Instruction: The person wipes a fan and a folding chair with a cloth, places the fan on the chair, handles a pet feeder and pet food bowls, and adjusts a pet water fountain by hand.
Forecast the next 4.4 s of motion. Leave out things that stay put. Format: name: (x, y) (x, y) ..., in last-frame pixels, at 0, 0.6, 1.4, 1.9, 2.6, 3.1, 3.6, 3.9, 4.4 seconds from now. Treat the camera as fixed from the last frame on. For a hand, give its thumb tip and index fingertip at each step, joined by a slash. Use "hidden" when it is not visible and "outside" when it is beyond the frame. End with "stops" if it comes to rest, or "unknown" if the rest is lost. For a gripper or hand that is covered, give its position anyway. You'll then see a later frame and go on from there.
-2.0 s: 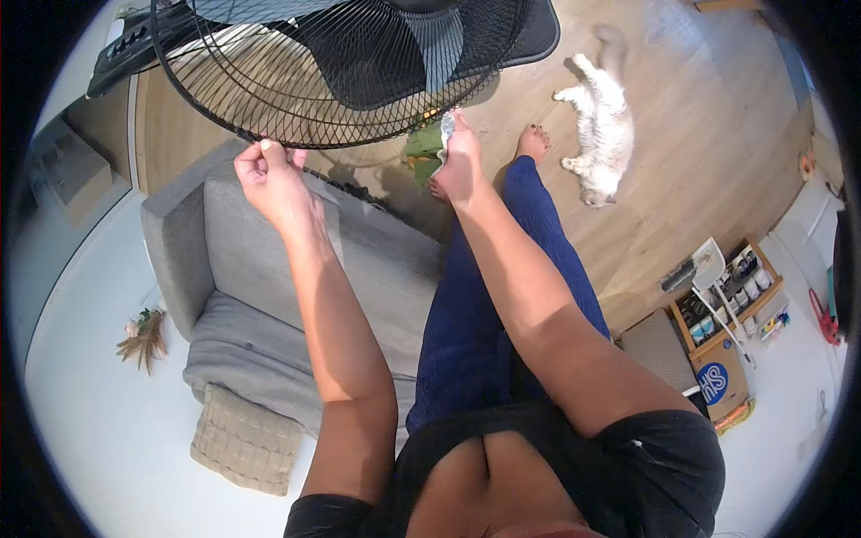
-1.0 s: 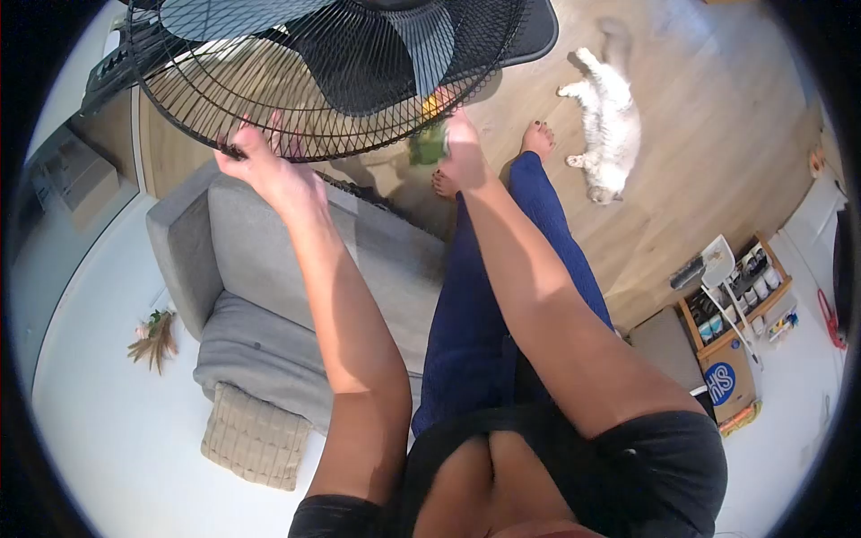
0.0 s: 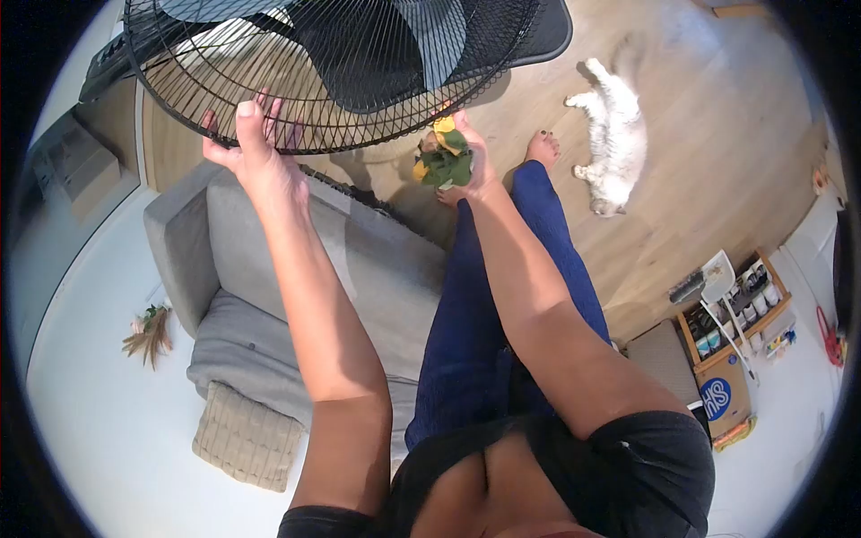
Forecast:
black electric fan: (336, 48) (341, 20) outside outside outside outside outside outside outside
green and yellow cloth: (443, 155) (476, 101) (439, 92) outside outside outside (104, 117) (174, 173) (177, 109)
left hand: (249, 98)/(217, 115) (263, 37)/(224, 69) (175, 112)/(260, 51) (224, 64)/(248, 44) (227, 67)/(252, 46) (239, 70)/(257, 48) (266, 90)/(264, 65) (226, 94)/(254, 73) (119, 110)/(128, 81)
right hand: (460, 110)/(448, 120) (488, 53)/(459, 72) (415, 127)/(406, 114) (445, 33)/(402, 7) outside outside (151, 71)/(99, 95) (197, 202)/(173, 190) (196, 142)/(152, 115)

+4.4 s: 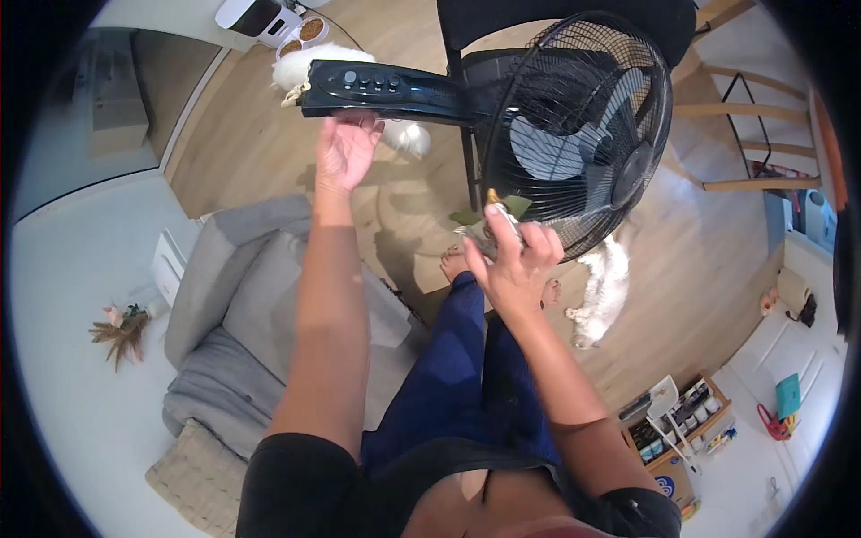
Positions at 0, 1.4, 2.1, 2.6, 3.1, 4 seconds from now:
black electric fan: (538, 121) (532, 117) (638, 121) (780, 220) hidden (764, 199)
green and yellow cloth: (492, 222) (444, 28) (634, 190) (777, 238) (816, 225) (704, 225)
left hand: (335, 120)/(353, 98) (305, 99)/(349, 80) (384, 55)/outside unknown
right hand: (471, 246)/(484, 214) (422, 43)/(429, 22) (619, 218)/(684, 181) (781, 237)/(792, 211) (828, 220)/(836, 224) (708, 233)/(720, 211)

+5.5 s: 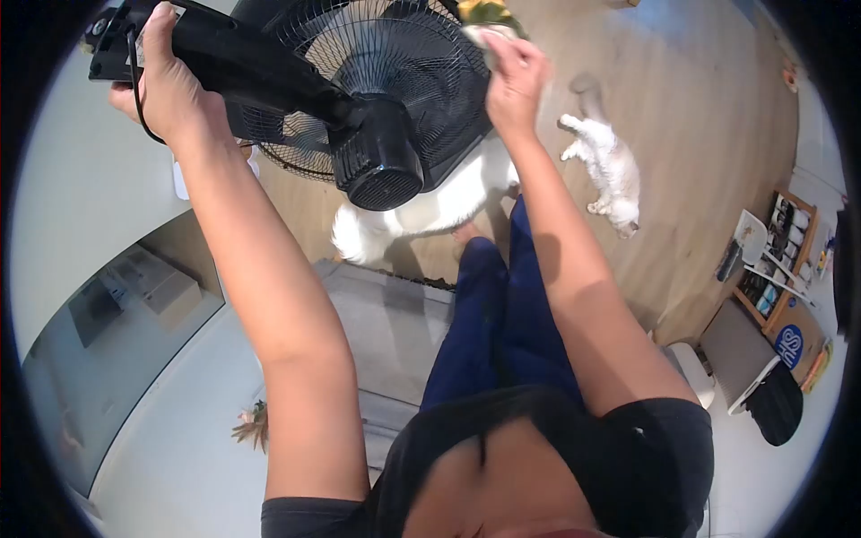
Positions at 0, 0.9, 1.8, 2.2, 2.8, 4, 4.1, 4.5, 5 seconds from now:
black electric fan: (352, 108) (322, 103) (300, 86) (321, 100) (305, 180) (311, 214) (311, 228) (285, 352) (289, 424)
green and yellow cloth: (490, 23) (317, 13) (539, 22) (461, 28) (458, 92) (493, 145) (496, 152) (435, 261) (381, 416)
left hand: (175, 9)/(130, 51) (167, 22)/(129, 59) (161, 52)/(126, 85) (155, 95)/(116, 116) (189, 300)/(174, 257) (245, 291)/(207, 308) (230, 292)/(203, 318) (250, 437)/(231, 428) (272, 480)/(256, 466)
right hand: (498, 77)/(479, 53) (376, 28)/(342, 16) outside (414, 5)/outside (416, 54)/(412, 40) (437, 98)/(403, 74) (428, 105)/(399, 84) (344, 243)/(344, 219) (352, 417)/(344, 381)

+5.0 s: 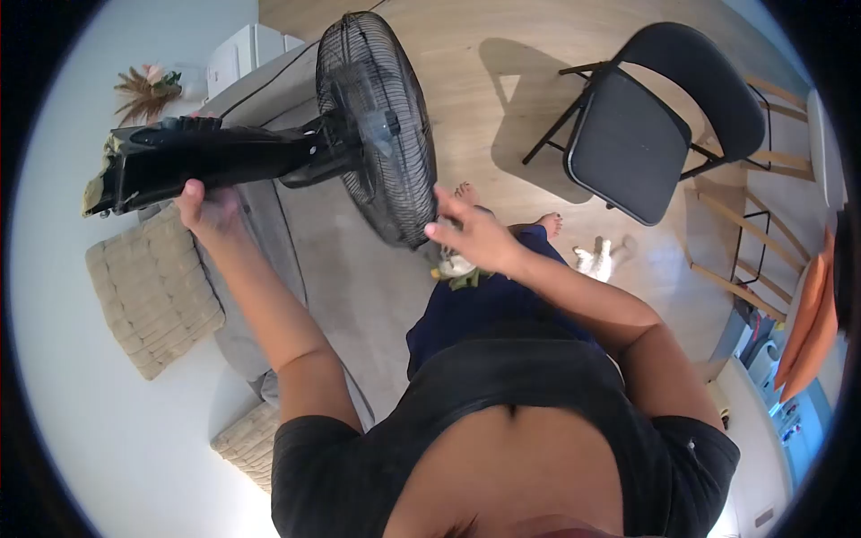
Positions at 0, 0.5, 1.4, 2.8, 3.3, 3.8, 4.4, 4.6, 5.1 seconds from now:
black electric fan: (330, 141) (279, 140) (307, 112) stops
green and yellow cloth: (457, 269) (369, 239) (520, 117) (732, 83) (752, 146) (727, 97) (687, 138) (732, 126) (705, 84)
left hand: (193, 182)/(174, 129) (165, 140)/(180, 128) (472, 62)/(483, 56) (715, 48)/(716, 42) (717, 51)/(716, 43) (715, 48)/(714, 40) (715, 48)/(714, 40) (714, 48)/(714, 41) (721, 52)/(718, 48)
right hand: (430, 235)/(441, 191) (334, 225)/(326, 187) (528, 128)/(539, 122) (717, 90)/(720, 76) (748, 149)/(757, 146) (726, 117)/(726, 109) (694, 144)/(691, 135) (733, 144)/(736, 137) (696, 84)/(701, 80)

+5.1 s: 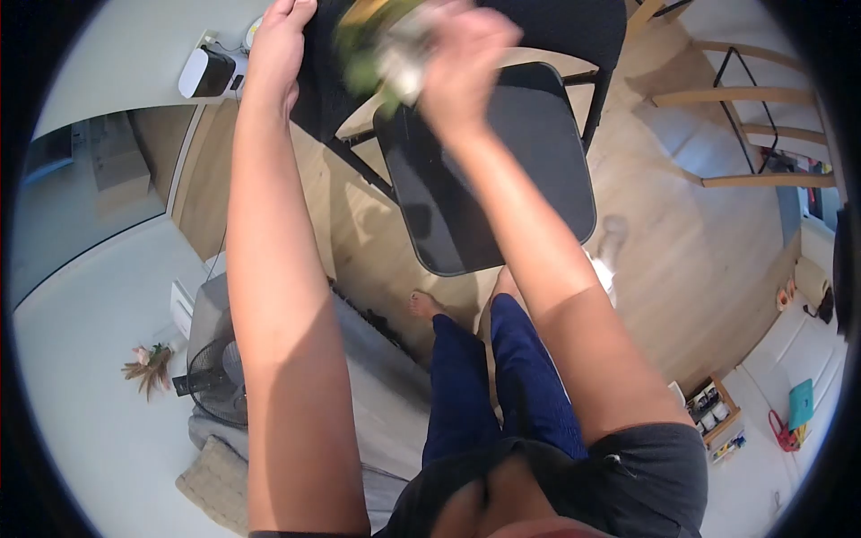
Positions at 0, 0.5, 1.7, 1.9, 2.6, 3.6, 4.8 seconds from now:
green and yellow cloth: (387, 47) (343, 110) (451, 117) (440, 121) (485, 106) (403, 231) (650, 262)
right hand: (377, 70)/(369, 57) (384, 123)/(370, 121) (460, 144)/(466, 121) (437, 146)/(452, 144) (448, 88)/(452, 88) (386, 248)/(385, 244) (646, 249)/(638, 243)

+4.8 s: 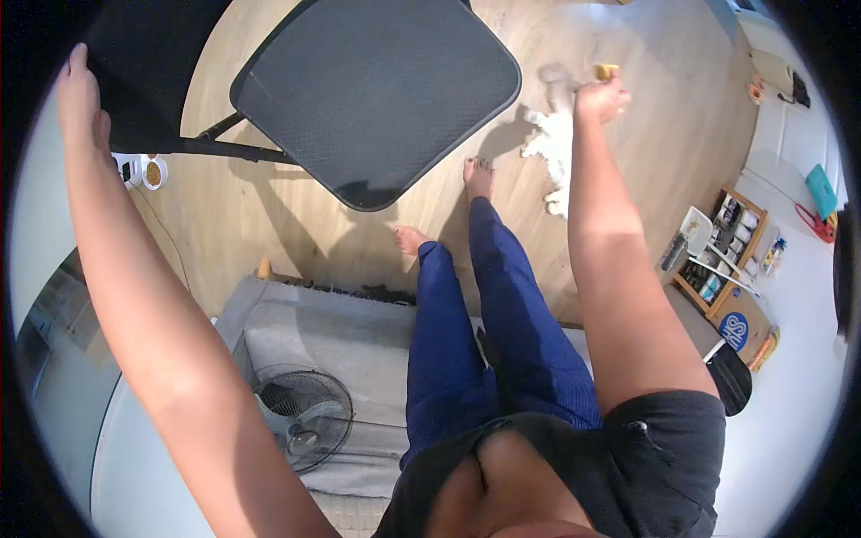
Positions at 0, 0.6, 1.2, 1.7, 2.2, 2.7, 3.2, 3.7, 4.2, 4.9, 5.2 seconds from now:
green and yellow cloth: (607, 74) (400, 53) (264, 120) outside (156, 91) (138, 138) (126, 216) outside (528, 20) (341, 106) (273, 161)
right hand: (594, 62)/(582, 61) (417, 40)/(411, 33) (298, 99)/(278, 96) outside (206, 56)/(178, 67) (167, 96)/(141, 117) (161, 207)/(149, 235) outside (525, 7)/(504, 11) (91, 130)/(62, 139) (275, 131)/(257, 145)

